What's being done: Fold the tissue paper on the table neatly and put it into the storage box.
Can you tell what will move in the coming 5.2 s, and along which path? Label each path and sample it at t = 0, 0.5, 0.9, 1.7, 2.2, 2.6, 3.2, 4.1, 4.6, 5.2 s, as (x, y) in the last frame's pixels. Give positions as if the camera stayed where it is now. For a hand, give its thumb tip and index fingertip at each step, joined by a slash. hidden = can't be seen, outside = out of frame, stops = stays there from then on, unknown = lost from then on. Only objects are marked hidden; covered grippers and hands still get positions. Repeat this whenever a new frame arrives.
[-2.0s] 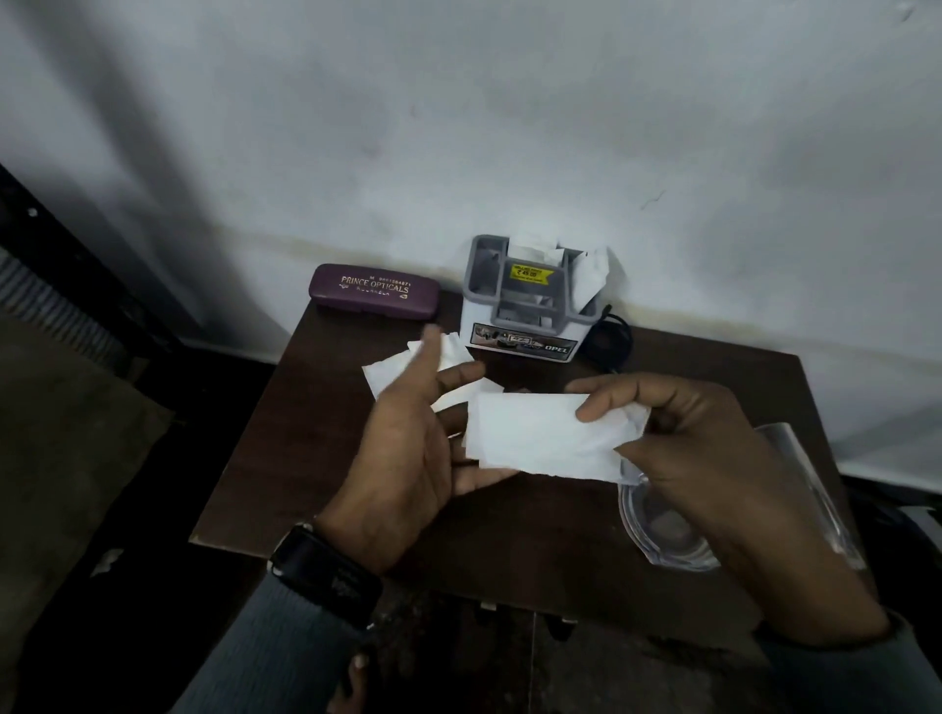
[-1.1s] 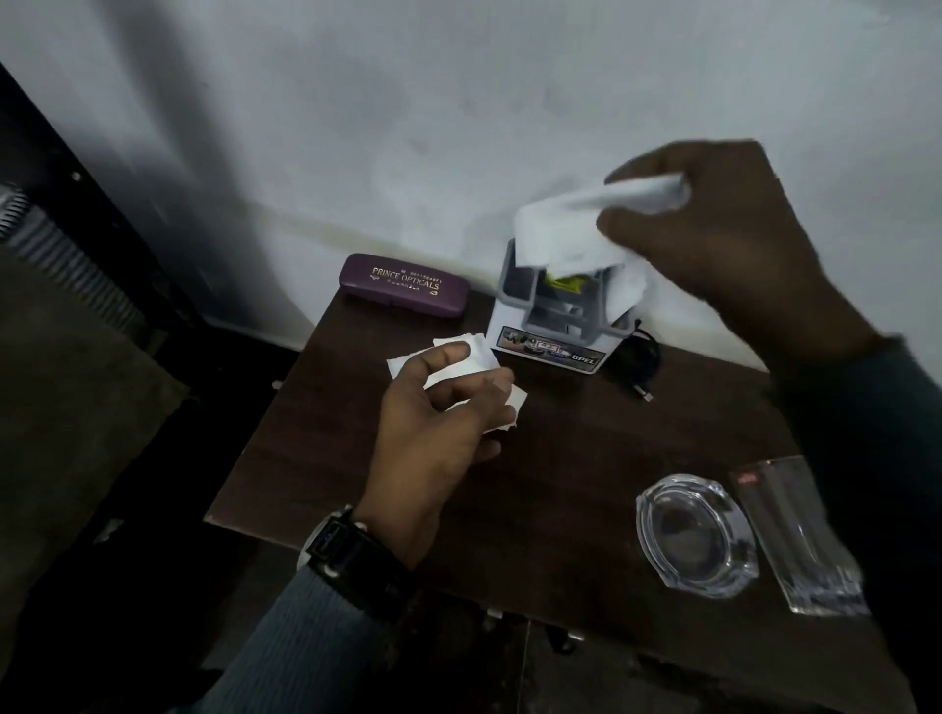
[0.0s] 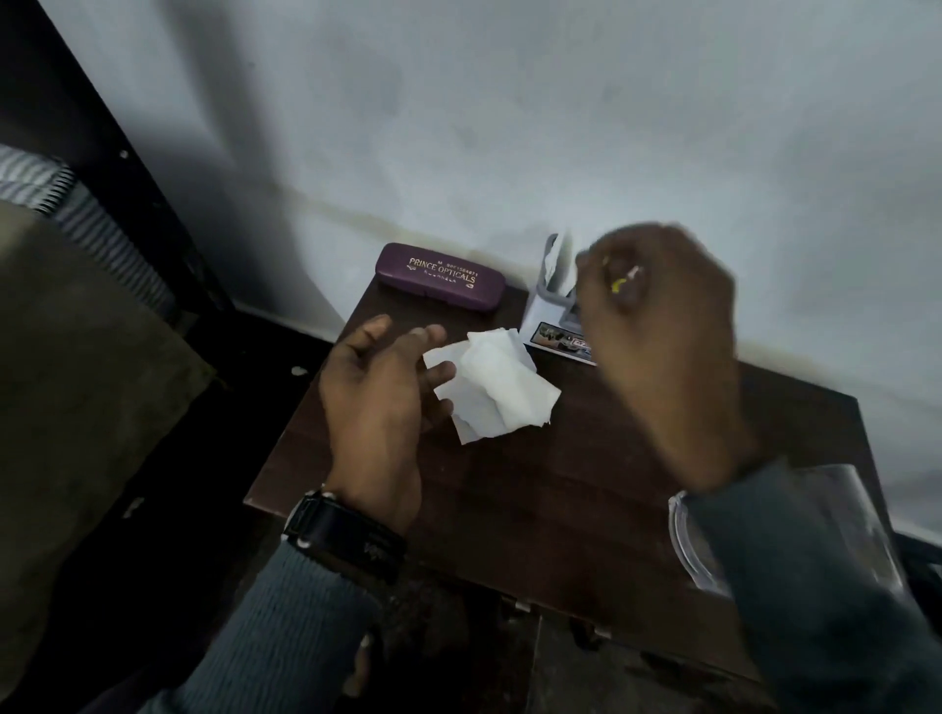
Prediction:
white tissue sheet: (509, 381) (508, 388) (544, 452) (547, 453) (691, 423) (723, 429) (711, 431) (681, 427) (679, 419) (640, 394)
small pile of white tissues: (478, 395) (478, 401) (504, 476) (519, 477) (543, 470) (526, 436) (563, 460) (521, 440) (545, 451) (533, 462)
left hand: (425, 331)/(395, 315) (436, 338)/(413, 325) (470, 444)/(459, 372) (495, 441)/(481, 375) (511, 428)/(493, 377) (615, 458)/(555, 378) (538, 438)/(525, 373) (602, 486)/(565, 384) (559, 483)/(529, 397) (517, 439)/(473, 373)
right hand: (590, 252)/(592, 260) (491, 409)/(515, 379) (518, 477)/(548, 432) (552, 444)/(558, 427) (711, 408)/(702, 411) (730, 419)/(727, 424) (715, 421)/(710, 419) (694, 417)/(680, 412) (690, 407)/(682, 392) (640, 384)/(636, 375)

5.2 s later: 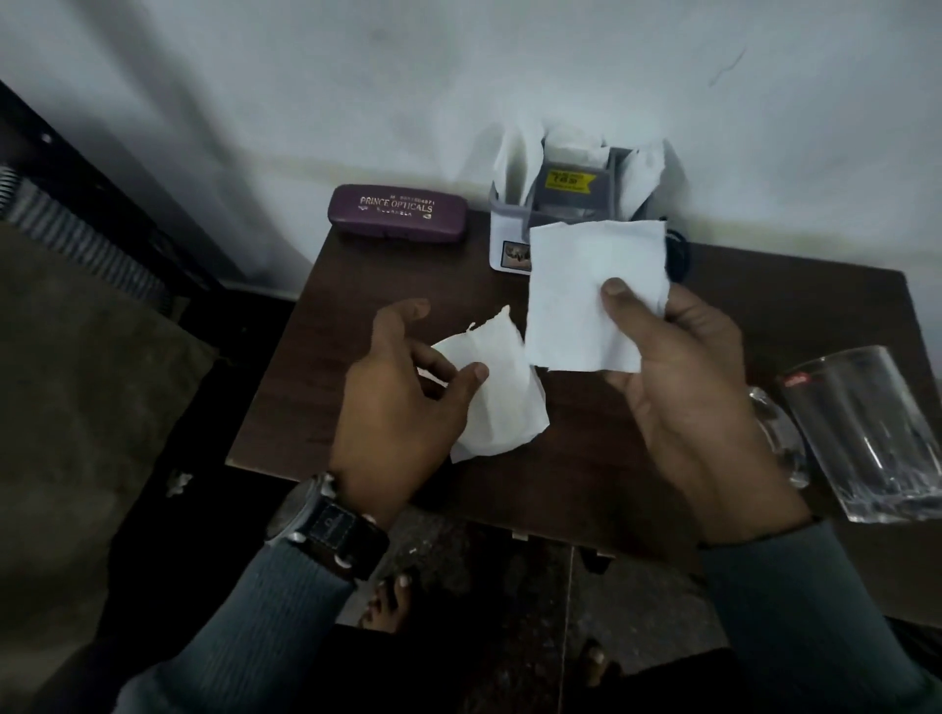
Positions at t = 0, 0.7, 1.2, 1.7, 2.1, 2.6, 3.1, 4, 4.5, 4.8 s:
white tissue sheet: (592, 294) (569, 317) (570, 317) (560, 321) (558, 319) (477, 370) (484, 383) (463, 378) (481, 375) (502, 343)
small pile of white tissues: (493, 389) (491, 370) (496, 368) (497, 393) (489, 395) (480, 434) (481, 408) (460, 389) (479, 382) (499, 348)
left hand: (482, 368)/(428, 306) (525, 407)/(460, 300) (553, 405)/(473, 296) (462, 403)/(415, 307) (467, 391)/(394, 318) (383, 384)/(358, 328) (459, 392)/(383, 327) (434, 357)/(382, 317) (471, 385)/(398, 315) (504, 375)/(440, 290)
right hand: (606, 288)/(600, 278) (568, 317)/(560, 305) (567, 319)/(564, 308) (563, 319)/(559, 310) (563, 316)/(560, 308) (495, 355)/(487, 357) (491, 384)/(540, 361) (490, 368)/(493, 329) (488, 361)/(478, 352) (514, 355)/(519, 297)

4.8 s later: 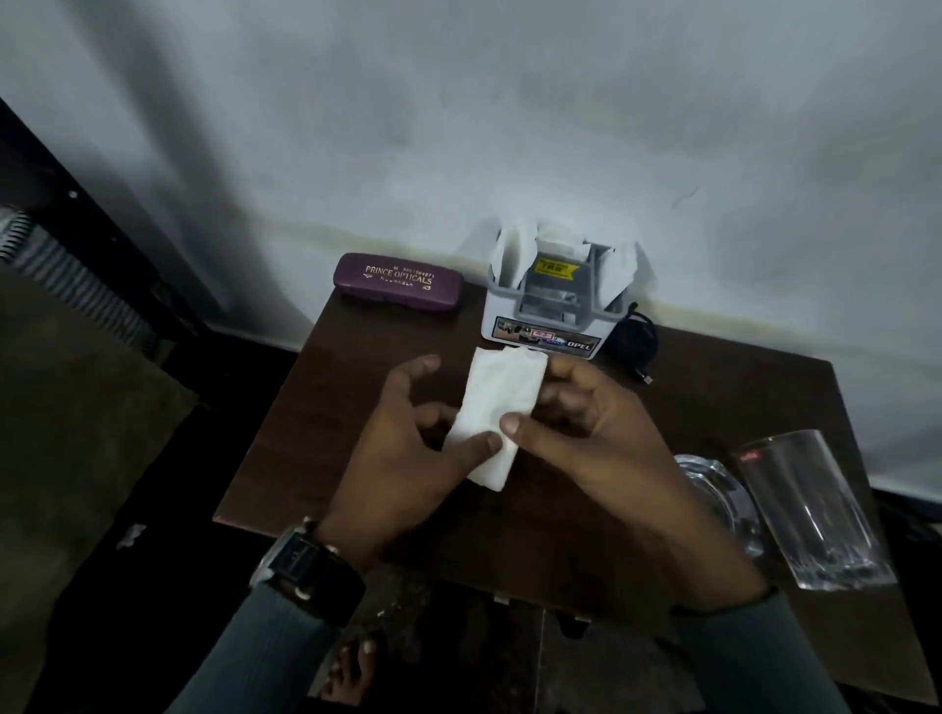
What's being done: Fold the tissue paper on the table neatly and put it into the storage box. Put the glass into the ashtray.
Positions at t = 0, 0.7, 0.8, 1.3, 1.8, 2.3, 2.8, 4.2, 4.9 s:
white tissue sheet: (496, 412) (584, 258) (579, 270) (571, 315) (568, 294) (559, 296) stops
small pile of white tissues: (495, 418) (584, 259) (578, 270) (570, 315) (567, 294) (559, 297) stops
round glass ashtray: (712, 506) (712, 506) (712, 506) (712, 506) (712, 506) (712, 506) (712, 506) (777, 374) (753, 373)
clear drinking glass: (812, 511) (812, 511) (812, 511) (812, 511) (812, 511) (812, 511) (812, 511) outside outside
left hand: (496, 442)/(440, 359) (522, 403)/(477, 345) (518, 404)/(476, 347) (503, 402)/(474, 355) (507, 402)/(480, 361) (507, 401)/(479, 360) (606, 460)/(588, 393) (790, 435)/(756, 317) (769, 443)/(715, 300)
right hand: (508, 426)/(514, 372) (587, 273)/(596, 199) (583, 288)/(588, 214) (591, 327)/(577, 243) (585, 309)/(561, 232) (575, 310)/(553, 242) (801, 432)/(821, 372) (939, 493)/outside (834, 344)/(925, 312)

